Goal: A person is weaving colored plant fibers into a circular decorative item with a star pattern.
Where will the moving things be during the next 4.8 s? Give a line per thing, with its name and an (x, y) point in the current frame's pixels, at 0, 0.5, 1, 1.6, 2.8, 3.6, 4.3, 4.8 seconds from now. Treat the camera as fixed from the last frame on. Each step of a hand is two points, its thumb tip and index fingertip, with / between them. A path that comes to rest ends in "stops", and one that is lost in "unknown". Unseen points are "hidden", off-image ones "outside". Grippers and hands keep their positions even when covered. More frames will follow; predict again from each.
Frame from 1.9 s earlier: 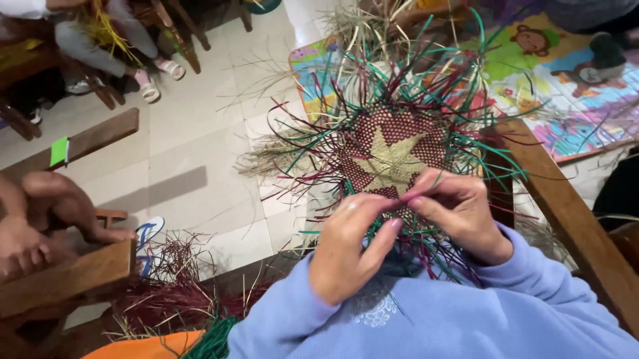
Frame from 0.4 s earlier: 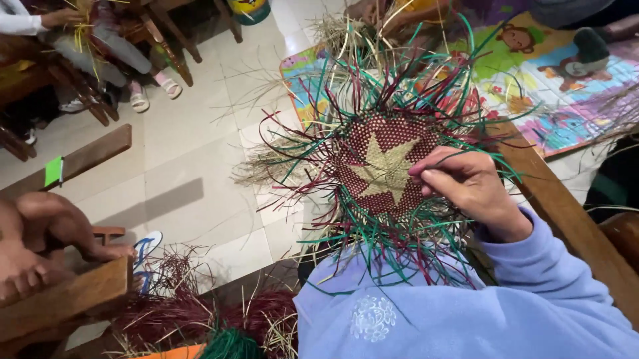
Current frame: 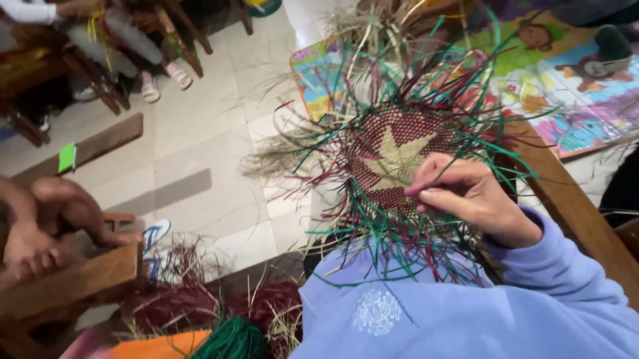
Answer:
single green fiber strand: (443, 172) (391, 202) (391, 207) (397, 209) (382, 244) (381, 230) (429, 166) (463, 139)
left hand: (124, 242)/(67, 269) (265, 248)/(265, 239) (387, 226)/(381, 242) (353, 280)/(335, 297) (364, 239)/(360, 263) (371, 245)/(361, 263) (373, 259)/(360, 281) (377, 265)/(360, 286)
right hand: (418, 193)/(407, 190) (388, 206)/(377, 197) (397, 192)/(387, 192) (455, 144)/(454, 139) (409, 229)/(397, 224) (387, 219)/(384, 214) (496, 59)/(498, 66) unknown

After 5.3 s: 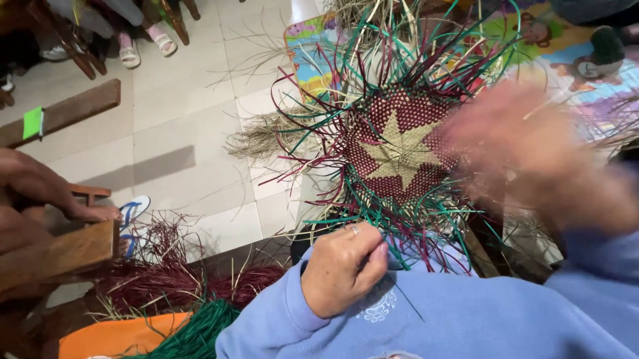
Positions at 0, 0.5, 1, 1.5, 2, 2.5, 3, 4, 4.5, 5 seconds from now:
single green fiber strand: (394, 251) (381, 234) (376, 190) (311, 183) (357, 258) (338, 259) (293, 271) (352, 249) (305, 193) (319, 217)
left hand: (383, 245)/(367, 259) (380, 243)/(362, 257) (316, 265)/(300, 284) (203, 252)/(184, 244) (340, 278)/(352, 263) (295, 257)/(293, 255) (134, 265)/(139, 266) (344, 248)/(343, 248) (259, 206)/(260, 206) (294, 222)/(295, 220)
right hand: (516, 148)/(480, 118) (391, 235)/(385, 229) (436, 117)/(441, 113) (432, 145)/(432, 143) (369, 262)/(379, 267) (386, 265)/(409, 262) (427, 274)/(452, 272) (355, 256)/(359, 245) (478, 176)/(472, 164) unknown

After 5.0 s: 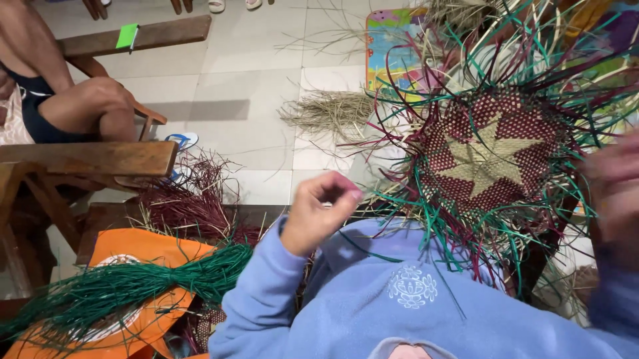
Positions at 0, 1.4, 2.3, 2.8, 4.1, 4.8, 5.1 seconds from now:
round woven mat with star pattern: (487, 155) (492, 157) (507, 154) (499, 153) (504, 155) (522, 147) (526, 146)
left hand: (359, 194)/(359, 193) (444, 160)/(435, 168) (425, 174)/(414, 183) (388, 184)/(385, 190) (442, 160)/(438, 166) (441, 168)/(443, 168) (445, 172)/(440, 169)

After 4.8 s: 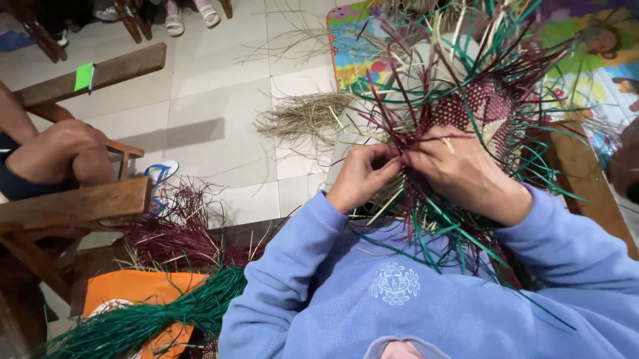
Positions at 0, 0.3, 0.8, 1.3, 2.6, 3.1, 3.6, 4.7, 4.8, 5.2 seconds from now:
round woven mat with star pattern: (471, 130) (475, 128) (469, 131) (464, 124) (457, 138) (458, 129) (462, 122) (463, 144) (460, 141) (459, 135)
left hand: (402, 161)/(404, 161) (405, 165)/(402, 162) (407, 161)/(408, 161) (405, 167)/(399, 167) (400, 174)/(412, 164) (417, 173)/(417, 166) (383, 167)/(415, 159) (408, 176)/(405, 165) (401, 170)/(397, 160) (398, 170)/(408, 158)
right hand: (415, 162)/(413, 162) (417, 161)/(416, 158) (417, 173)/(415, 172) (412, 156)/(417, 159) (435, 211)/(412, 193) (444, 188)/(426, 176) (425, 171)/(416, 155) (386, 221)/(371, 211) (398, 217)/(389, 205) (421, 187)/(446, 180)

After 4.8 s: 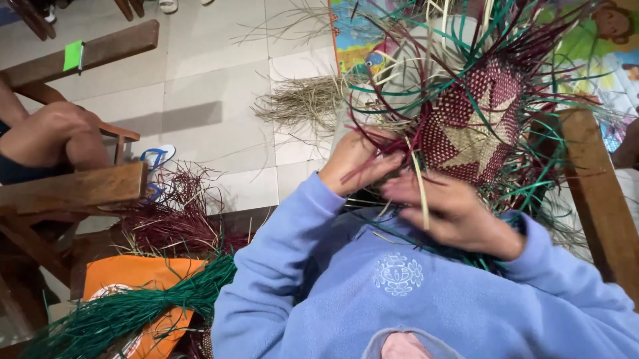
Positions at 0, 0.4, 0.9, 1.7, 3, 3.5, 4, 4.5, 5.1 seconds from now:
round woven mat with star pattern: (469, 128) (468, 121) (466, 119) (467, 113) (462, 113) (466, 105) (465, 110) (467, 105) (468, 110)
left hand: (405, 158)/(402, 147) (402, 157)/(412, 145) (417, 156)/(420, 150) (406, 158)/(414, 150) (408, 158)/(409, 160) (413, 161)/(412, 162) (412, 155)/(415, 147) (410, 160)/(410, 151) (410, 158)/(411, 159)
right hand: (402, 207)/(392, 195) (426, 176)/(451, 169) (444, 166)/(443, 155) (430, 157)/(432, 159) (424, 180)/(418, 168) (426, 147)/(430, 148) (426, 183)/(421, 166) (422, 167)/(418, 153) (419, 176)/(421, 168)

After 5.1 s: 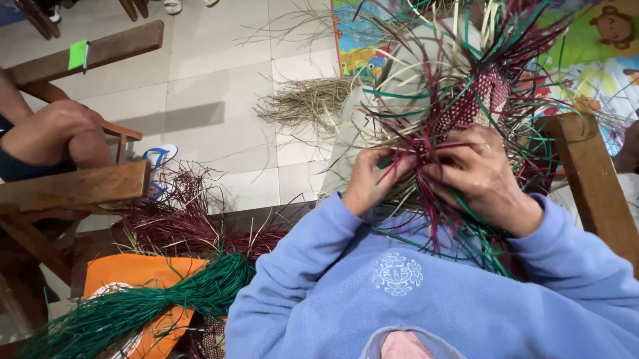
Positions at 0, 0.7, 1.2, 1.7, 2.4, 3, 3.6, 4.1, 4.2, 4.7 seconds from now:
left hand: (414, 159)/(415, 160) (422, 160)/(426, 154) (416, 165)/(418, 153) (417, 162)/(418, 150) (422, 163)/(424, 154) (404, 155)/(412, 143) (416, 164)/(408, 152) (417, 161)/(412, 146) (418, 161)/(414, 147) (395, 147)/(403, 144)
right hand: (423, 176)/(426, 169) (437, 173)/(439, 166) (423, 159)/(428, 158) (426, 165)/(425, 158) (454, 166)/(454, 159) (451, 188)/(443, 172) (430, 156)/(423, 145) (425, 163)/(425, 153) (427, 159)/(427, 153) (434, 159)/(430, 156)

